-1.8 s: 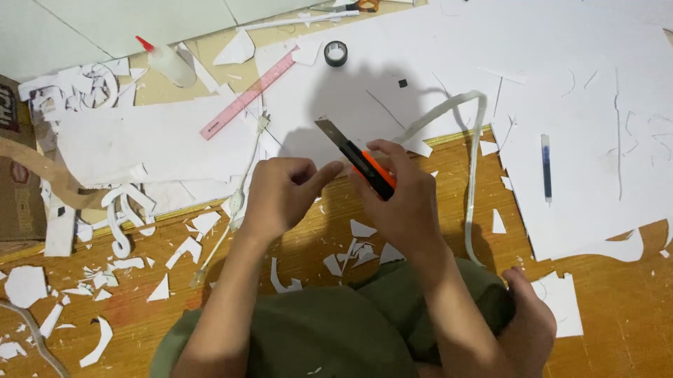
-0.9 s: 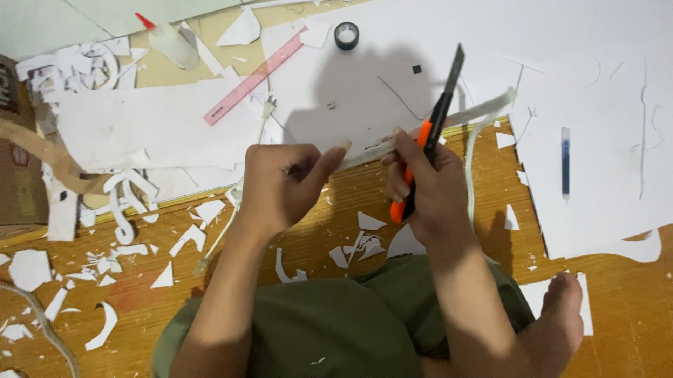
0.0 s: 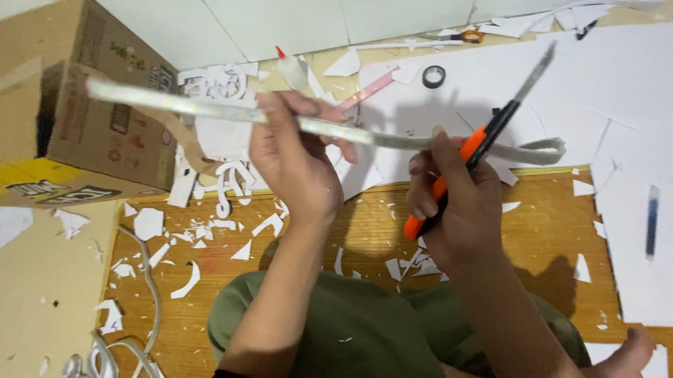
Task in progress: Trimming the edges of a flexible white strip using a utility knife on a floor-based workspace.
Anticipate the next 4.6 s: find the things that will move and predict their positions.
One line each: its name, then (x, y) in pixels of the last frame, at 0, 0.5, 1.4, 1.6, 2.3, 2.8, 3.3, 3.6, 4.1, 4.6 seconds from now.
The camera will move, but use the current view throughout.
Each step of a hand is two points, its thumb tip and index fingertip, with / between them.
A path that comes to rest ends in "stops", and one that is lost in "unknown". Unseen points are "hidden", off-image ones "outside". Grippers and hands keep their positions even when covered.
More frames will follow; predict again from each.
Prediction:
orange and black utility knife: (478, 147) (363, 177) (480, 206) (453, 216) (387, 227) (383, 222) (380, 217) (384, 216) stops
long flexible white strip: (384, 141) (306, 161) (332, 163) (325, 211) (335, 194) (341, 187) (349, 187) (339, 187) (346, 187) (349, 187)
left hand: (259, 100)/(311, 112) (184, 123)/(239, 132) (227, 125)/(279, 137) (261, 121)/(301, 151) (331, 120)/(329, 170) (336, 121)/(340, 173) (346, 121)/(346, 172) (336, 120)/(334, 166) (341, 121)/(337, 172) (341, 126)/(340, 174)
right hand: (446, 133)/(445, 157) (367, 194)/(369, 220) (491, 214)/(468, 202) (446, 220)/(444, 209) (387, 238)/(392, 209) (384, 236)/(390, 202) (380, 232)/(388, 198) (388, 229)/(392, 197) (387, 234)/(393, 204) (386, 231)/(398, 206)

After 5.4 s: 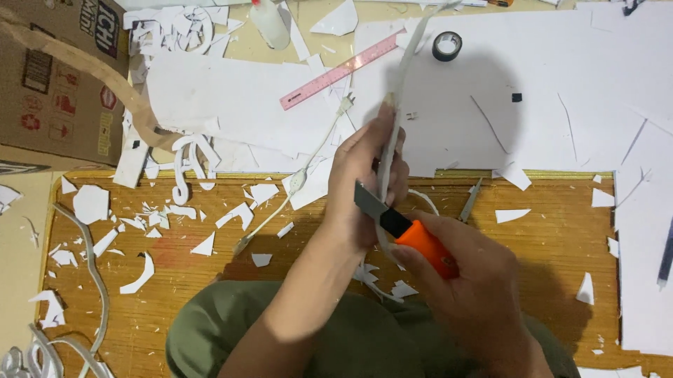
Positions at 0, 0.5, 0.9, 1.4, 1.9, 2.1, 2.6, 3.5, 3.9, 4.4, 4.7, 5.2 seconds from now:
orange and black utility knife: (406, 231) (406, 228) (409, 226) (418, 224) (419, 220) (419, 217) (417, 218) (409, 218) (409, 218) (435, 203) (419, 213) (415, 216)
long flexible white strip: (383, 191) (369, 181) (375, 218) (385, 220) (354, 192) (369, 206) (377, 214) (374, 216) (381, 220) (413, 228) (384, 218) (384, 220)
left hand: (380, 109)/(399, 142) (366, 103)/(379, 136) (370, 108)/(385, 138) (382, 110)/(392, 139) (343, 99)/(358, 130) (374, 107)/(384, 135) (386, 118)/(386, 144) (381, 107)/(384, 140) (383, 111)/(377, 151) (410, 137)/(417, 175) (386, 117)/(395, 147) (378, 118)/(384, 143)
right hand: (395, 252)/(416, 221) (397, 249)/(415, 216) (398, 244)/(414, 208) (405, 240)/(419, 206) (408, 238)/(420, 209) (405, 238)/(422, 207) (408, 237)/(418, 205) (405, 238)/(409, 207) (402, 234)/(413, 207) (425, 215)/(435, 206) (413, 230)/(426, 213) (407, 231)/(417, 221)

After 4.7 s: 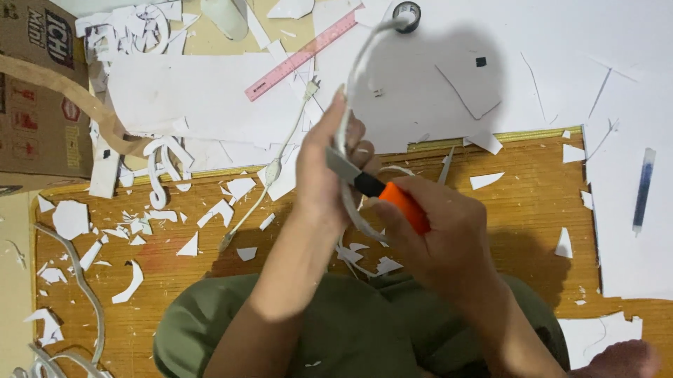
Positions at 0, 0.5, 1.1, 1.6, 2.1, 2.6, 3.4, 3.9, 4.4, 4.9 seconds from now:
orange and black utility knife: (381, 190) (378, 194) (373, 195) (374, 188) (378, 187) (372, 196) (395, 179) (380, 189) (388, 182) (430, 165)
long flexible white strip: (348, 200) (350, 201) (345, 201) (356, 208) (359, 207) (335, 207) (371, 209) (352, 207) (367, 206) (355, 203)
left hand: (336, 94)/(350, 125) (329, 97)/(340, 122) (325, 95)/(329, 129) (343, 106)/(347, 131) (345, 105)/(349, 137) (320, 96)/(325, 131) (357, 113)/(382, 142) (333, 101)/(344, 129) (348, 108)/(362, 127) (341, 93)/(359, 121)
right hand: (375, 208)/(389, 189) (370, 209)/(382, 198) (370, 210)/(378, 197) (372, 205)/(378, 190) (375, 205)/(383, 190) (369, 210)/(379, 189) (389, 188)/(396, 189) (375, 202)/(381, 194) (380, 194)/(390, 194) (410, 172)/(425, 158)

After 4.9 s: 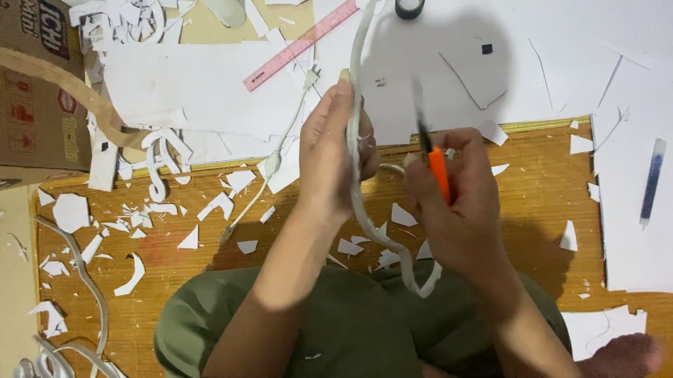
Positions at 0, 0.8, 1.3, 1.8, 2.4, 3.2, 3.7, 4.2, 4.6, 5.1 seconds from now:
orange and black utility knife: (433, 158) (391, 188) (387, 187) (376, 188) (381, 178) (383, 177) (379, 176) (372, 181) (377, 178) (369, 186)
long flexible white strip: (356, 197) (317, 206) (326, 209) (328, 205) stops
left hand: (342, 85)/(361, 113) (350, 98)/(367, 115) (370, 96)/(386, 118) (367, 97)/(375, 111) (364, 99)/(374, 109) (367, 102)/(376, 117) (362, 101)/(382, 92) (372, 107)/(372, 121) (366, 98)/(372, 116) (360, 91)/(358, 121)
right hand: (412, 165)/(429, 151) (392, 186)/(384, 210) (386, 189)/(388, 221) (374, 193)/(379, 224) (379, 184)/(380, 219) (380, 183)/(387, 220) (377, 182)/(382, 218) (374, 193)/(379, 224) (376, 188)/(379, 218) (368, 200)/(379, 231)

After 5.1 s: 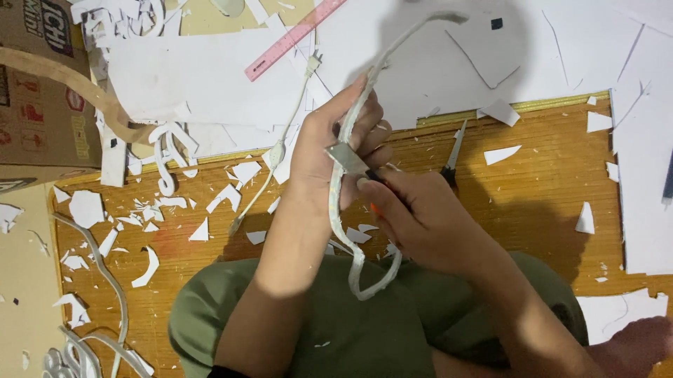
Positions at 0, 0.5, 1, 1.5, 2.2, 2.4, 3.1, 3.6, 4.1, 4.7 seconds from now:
orange and black utility knife: (371, 176) (373, 177) (376, 172) (375, 171) (375, 175) (379, 170) (380, 168) (377, 172) (375, 178) (369, 194)
right hand: (370, 191)/(383, 223) (371, 191)/(384, 222) (375, 180)/(386, 215) (374, 182)/(382, 213) (373, 188)/(385, 220) (377, 180)/(387, 216) (377, 179)/(387, 213) (374, 183)/(388, 214) (374, 190)/(397, 227) (369, 206)/(389, 236)

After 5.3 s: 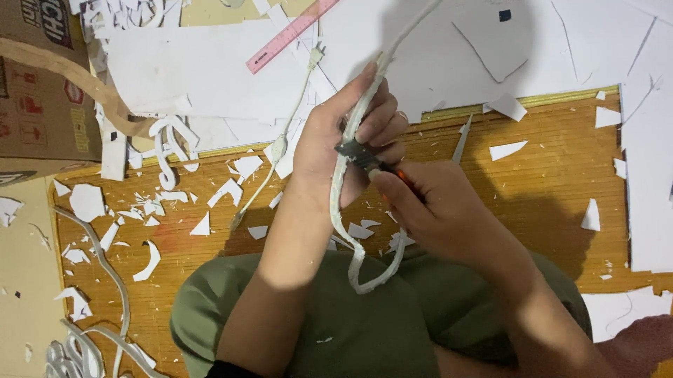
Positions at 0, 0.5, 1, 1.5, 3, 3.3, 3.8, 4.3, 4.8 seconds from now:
orange and black utility knife: (385, 169) (392, 159) (383, 167) (385, 162) (379, 190) (367, 202) (390, 167) (368, 182) (367, 206)
long flexible white strip: (335, 193) (341, 190) (336, 190) (337, 189) (329, 187) (334, 198) (343, 142) (348, 216) (316, 212)
left hand: (364, 71)/(365, 103) (365, 67)/(376, 89) (362, 73)/(368, 100) (359, 69)/(358, 102) (311, 58)/(318, 97) (295, 57)/(318, 93) (205, 63)/(267, 84) (325, 93)/(354, 101) (295, 79)/(316, 83)
right hand: (382, 181)/(404, 218) (386, 168)/(400, 204) (377, 175)/(393, 213) (380, 173)/(396, 208) (350, 226)/(369, 210) (343, 248)/(360, 237) (368, 188)/(386, 198) (341, 201)/(352, 209) (332, 232)/(338, 223)

